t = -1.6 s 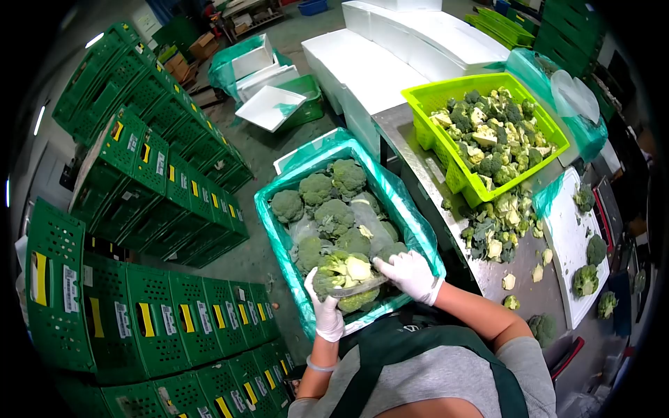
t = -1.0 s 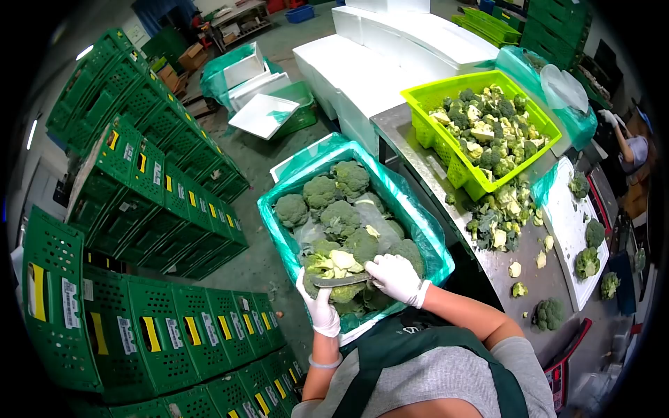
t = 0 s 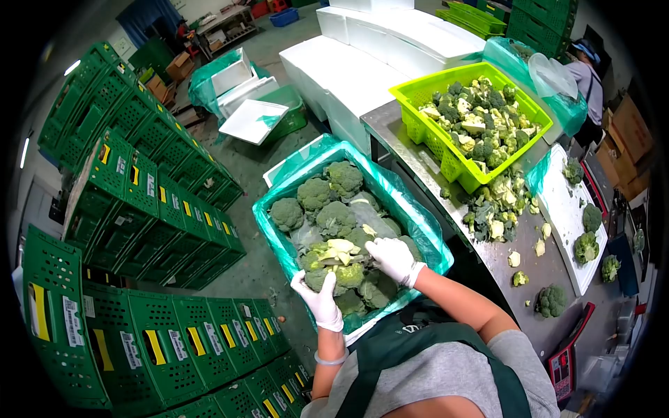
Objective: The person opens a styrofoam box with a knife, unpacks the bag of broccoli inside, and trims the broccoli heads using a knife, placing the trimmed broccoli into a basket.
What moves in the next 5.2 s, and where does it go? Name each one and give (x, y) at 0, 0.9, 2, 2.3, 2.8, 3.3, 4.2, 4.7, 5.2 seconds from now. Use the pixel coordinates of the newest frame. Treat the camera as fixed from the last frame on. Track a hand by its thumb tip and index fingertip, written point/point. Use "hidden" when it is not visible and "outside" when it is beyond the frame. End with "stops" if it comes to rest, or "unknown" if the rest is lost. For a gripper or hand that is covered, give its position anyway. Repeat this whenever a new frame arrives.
knife with wooden handle: (368, 254) (411, 241) (532, 238) (524, 251) (423, 236) (404, 251) (388, 254) (479, 216) (419, 254)
broccoli head: (333, 265) (364, 253) (589, 193) stops
broccoli head: (286, 214) (286, 214) (289, 208) (292, 208) (319, 248) (378, 272) (356, 274) (373, 269) (378, 259)
left hand: (331, 276)/(306, 270) (390, 265)/(370, 225) (297, 224)/(276, 205) (294, 223)/(282, 198) (301, 260)/(312, 245) (382, 285)/(350, 257) (361, 288)/(325, 267) (368, 280)/(355, 252) (376, 269)/(365, 246)
right hand: (375, 256)/(373, 251) (417, 245)/(403, 243) (535, 239)/(525, 231) (524, 254)/(514, 248) (420, 244)/(413, 238) (390, 265)/(386, 245) (392, 272)/(389, 270) (458, 241)/(450, 246) (410, 257)/(415, 260)

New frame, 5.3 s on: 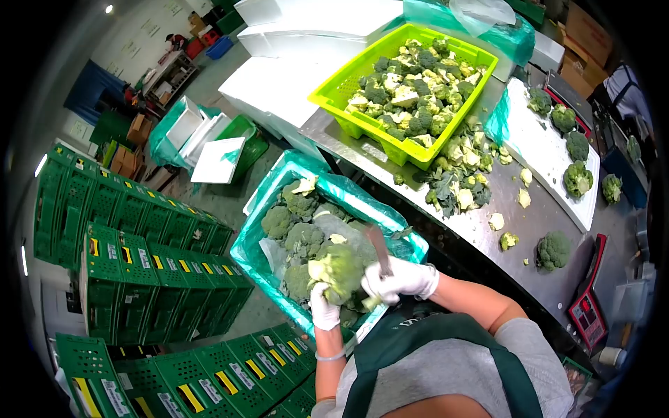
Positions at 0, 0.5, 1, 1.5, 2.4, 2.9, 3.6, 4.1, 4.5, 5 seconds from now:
knife with wooden handle: (384, 261) (404, 232) (575, 176) (485, 184) (366, 241) (344, 263) (339, 306) (341, 292) (338, 283) (334, 271)
broccoli head: (337, 272) (377, 247) (548, 150) (560, 138) stops
broccoli head: hidden hidden hidden (330, 258) (323, 255) (320, 270) (325, 285) (329, 289) (311, 299) (307, 288)
left hand: (328, 286)/(325, 268) (385, 266)/(365, 230) (408, 244)/(402, 225) (333, 260)/(319, 257) (295, 266)/(299, 253) (304, 288)/(298, 283) (300, 300)/(309, 278) (310, 304)/(305, 288) (305, 321)/(274, 309) (300, 320)/(283, 291)
right hand: (369, 294)/(374, 297) (404, 260)/(407, 234) (567, 168)/(558, 166) (479, 185)/(471, 186) (362, 251)/(355, 250) (336, 273)/(335, 272) (353, 304)/(325, 290) (359, 284)/(346, 274) (378, 242)/(378, 241) (324, 288)/(333, 274)

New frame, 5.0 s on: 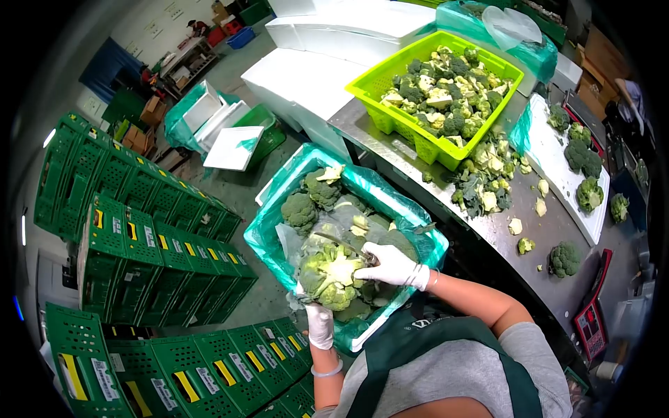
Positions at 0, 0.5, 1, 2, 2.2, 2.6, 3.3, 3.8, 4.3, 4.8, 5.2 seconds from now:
knife with wooden handle: (368, 258) (366, 268) (363, 279) (366, 270) (362, 270) (364, 266) (352, 277) (370, 237) (524, 220) (525, 203) (505, 209)
broccoli head: (332, 276) (316, 264) (304, 263) (310, 260) (320, 259) (343, 257) (340, 280) (335, 279) (519, 190) (560, 120) (560, 120)
left hand: (329, 307)/(308, 277) (322, 277)/(303, 264) (318, 272)/(301, 265) (323, 269)/(289, 252) (330, 272)/(297, 249) (353, 273)/(326, 248) (357, 286)/(323, 270) (330, 285)/(319, 267) (386, 240)/(372, 223) (317, 213)/(286, 198) (300, 222)/(283, 223)
right hand: (356, 274)/(365, 261) (366, 297)/(366, 290) (367, 280)/(363, 291) (376, 285)/(381, 290) (372, 281)/(380, 284) (362, 277)/(368, 268) (351, 281)/(358, 266) (370, 255)/(372, 243) (537, 190)/(527, 201) (527, 196)/(516, 195) (501, 209)/(489, 211)

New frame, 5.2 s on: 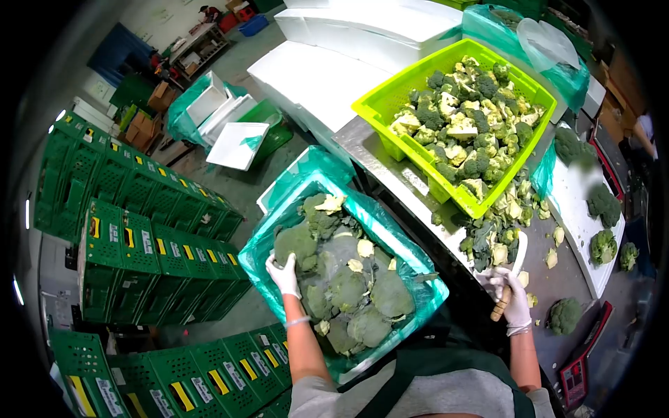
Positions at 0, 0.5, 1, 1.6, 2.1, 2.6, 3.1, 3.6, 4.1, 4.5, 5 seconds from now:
knife with wooden handle: (514, 273) (373, 301) (373, 323) (378, 324) (365, 333) (350, 343) (435, 268) (540, 130) (517, 105) (496, 123) (513, 128)
broccoli head: (296, 247) (330, 314) (343, 324) (320, 316) (325, 328) (304, 326) (371, 240) (450, 136) (445, 142) (468, 142) (458, 138)
left hand: (294, 256)/(277, 254) (323, 333)/(301, 313) (352, 353)/(316, 320) (314, 333)/(321, 318) (316, 353)/(320, 335) (302, 347)/(288, 326) (369, 272)/(340, 232) (445, 146)/(434, 121) (445, 151)/(438, 133) (469, 146)/(452, 130) (465, 150)/(442, 133)
right hand: (511, 273)/(497, 271) (371, 324)/(367, 303) (362, 322)/(357, 322) (381, 328)/(377, 319) (407, 287)/(406, 284) (374, 348)/(371, 340) (463, 280)/(463, 272) (541, 150)/(536, 142) (517, 116)/(514, 106) (498, 137)/(491, 127) (519, 145)/(515, 132)

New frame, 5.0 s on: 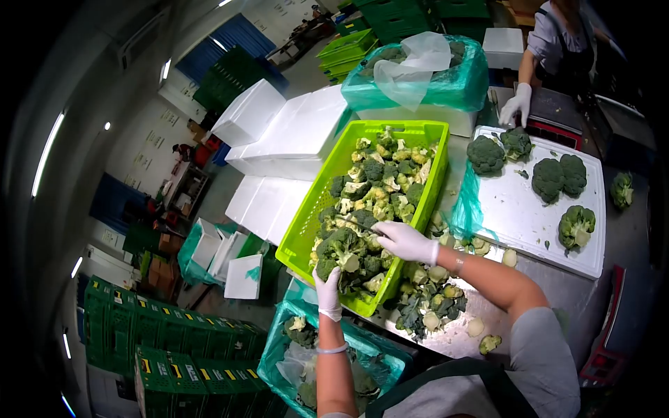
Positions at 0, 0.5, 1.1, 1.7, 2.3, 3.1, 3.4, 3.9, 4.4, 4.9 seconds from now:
knife with wooden handle: (366, 229) (385, 263) (425, 256) (384, 273) (380, 251) (393, 263) (387, 257) (394, 254) (366, 235) hidden
broccoli head: (341, 254) (348, 255) (377, 258) (372, 256) (369, 259) (368, 253) (365, 254) (356, 262) (352, 262) (341, 239)
left hand: (338, 269)/(323, 260) (358, 272)/(329, 261) (381, 283)/(358, 263) (355, 267)/(344, 263) (366, 267)/(350, 261) (346, 268)/(341, 261) (354, 268)/(342, 261) (329, 264)/(335, 255) (350, 276)/(338, 254) (336, 252)/(323, 245)
right hand: (376, 242)/(372, 229) (407, 276)/(403, 267) (425, 276)/(425, 262) (386, 290)/(381, 282) (384, 268)/(384, 248) (416, 275)/(414, 267) (409, 270)/(408, 263) (399, 263)/(399, 270) (365, 255)/(367, 234) (350, 201)/(359, 180)

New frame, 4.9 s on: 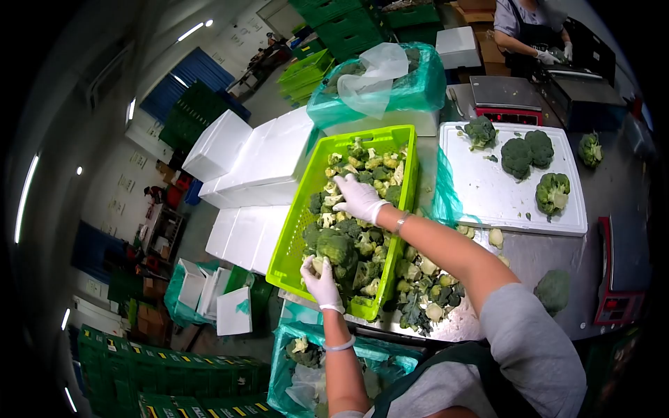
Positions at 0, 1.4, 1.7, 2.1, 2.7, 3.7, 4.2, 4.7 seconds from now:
broccoli head: (331, 249) (335, 252) (339, 251) (342, 242) (342, 242) (335, 233) (333, 246) (346, 238)
left hand: (328, 261)/(315, 258) (341, 265)/(326, 266) (346, 266)/(331, 265) (343, 264)/(330, 260) (345, 258)/(331, 259) (342, 249)/(327, 235) (338, 259)/(326, 253) (357, 266)/(339, 249)
right hand: (335, 209)/(340, 188) (375, 260)/(379, 256) (371, 265)/(373, 261) (377, 248)/(376, 244) (377, 255)/(378, 252) (343, 231)/(342, 215) (342, 247)/(329, 227) (384, 250)/(383, 245)

